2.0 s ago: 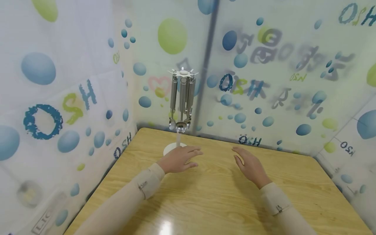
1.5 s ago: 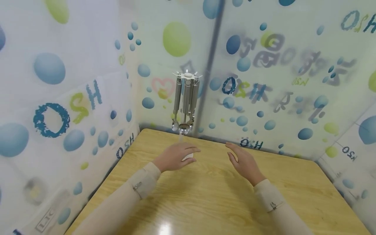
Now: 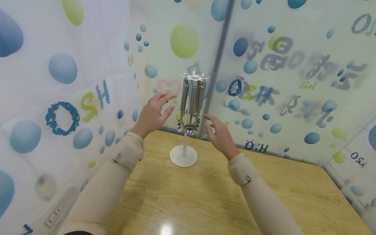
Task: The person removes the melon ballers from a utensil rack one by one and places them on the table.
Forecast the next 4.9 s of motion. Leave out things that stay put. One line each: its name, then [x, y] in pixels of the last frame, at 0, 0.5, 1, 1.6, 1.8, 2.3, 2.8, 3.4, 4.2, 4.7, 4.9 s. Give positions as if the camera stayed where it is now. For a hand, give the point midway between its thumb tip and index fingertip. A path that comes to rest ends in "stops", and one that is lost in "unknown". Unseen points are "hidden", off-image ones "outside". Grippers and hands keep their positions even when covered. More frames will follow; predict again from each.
large steel scoop: [192, 108] [192, 108] [192, 108] [192, 108] [192, 108] [191, 108] [192, 109] [191, 108] [206, 113] [216, 117] [217, 122]
left hand: [172, 101] [171, 79] [179, 72] [181, 77] stops
right hand: [201, 120] [194, 111] [192, 109] [192, 107] [190, 104] [189, 100] [190, 99] [189, 99] [205, 103] [215, 107] [216, 112]

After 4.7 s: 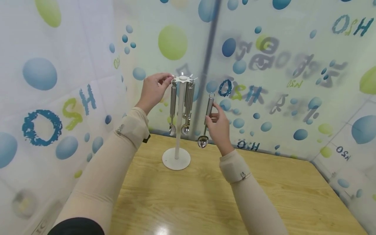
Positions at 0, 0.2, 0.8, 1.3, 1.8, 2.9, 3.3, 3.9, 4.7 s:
large steel scoop: [207, 119] [208, 123] [205, 137] [201, 150] [197, 160] [193, 166] [194, 172] stops
right hand: [206, 109] [207, 113] [203, 127] [199, 139] [197, 151] [192, 161] [199, 152] [204, 118] [177, 103]

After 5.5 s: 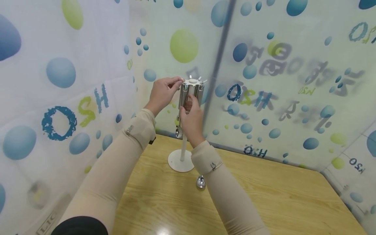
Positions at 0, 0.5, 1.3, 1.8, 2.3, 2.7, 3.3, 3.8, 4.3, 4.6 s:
large steel scoop: [181, 111] [181, 112] [181, 113] [185, 116] [193, 120] [202, 123] [214, 131] [219, 142] [219, 146] [219, 150]
right hand: [181, 100] [180, 100] [180, 101] [185, 103] [192, 108] [202, 111] [214, 119] [220, 129] [220, 134] [220, 137]

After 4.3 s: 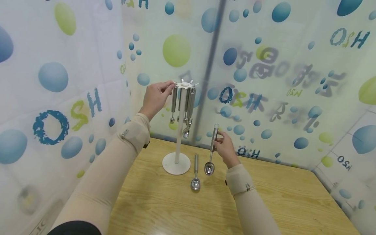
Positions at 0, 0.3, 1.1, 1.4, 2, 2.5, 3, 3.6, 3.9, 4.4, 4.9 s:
large steel scoop: [212, 148] [212, 151] [211, 160] [210, 163] [209, 170] [207, 172] stops
right hand: [213, 136] [213, 139] [210, 147] [210, 151] [208, 158] [205, 163] [205, 168] [204, 168] [204, 167] [195, 131] [190, 104]

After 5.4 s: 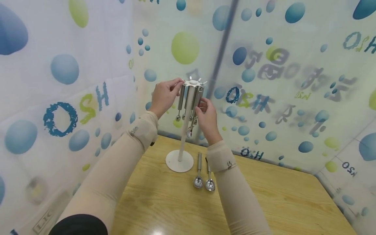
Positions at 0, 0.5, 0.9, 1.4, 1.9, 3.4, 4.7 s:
large steel scoop: [194, 112] [196, 113] [197, 114] [199, 113] [201, 114] [215, 131] [225, 163]
right hand: [195, 102] [194, 101] [197, 101] [198, 101] [200, 100] [213, 120] [222, 151]

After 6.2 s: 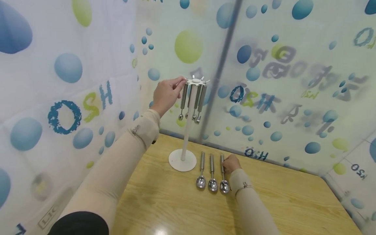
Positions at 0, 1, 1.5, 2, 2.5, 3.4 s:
left hand: [184, 80] [184, 80] [183, 79] [184, 80] [183, 81] [176, 75]
right hand: [221, 164] [223, 159] [212, 119] [208, 89] [206, 86] [204, 89]

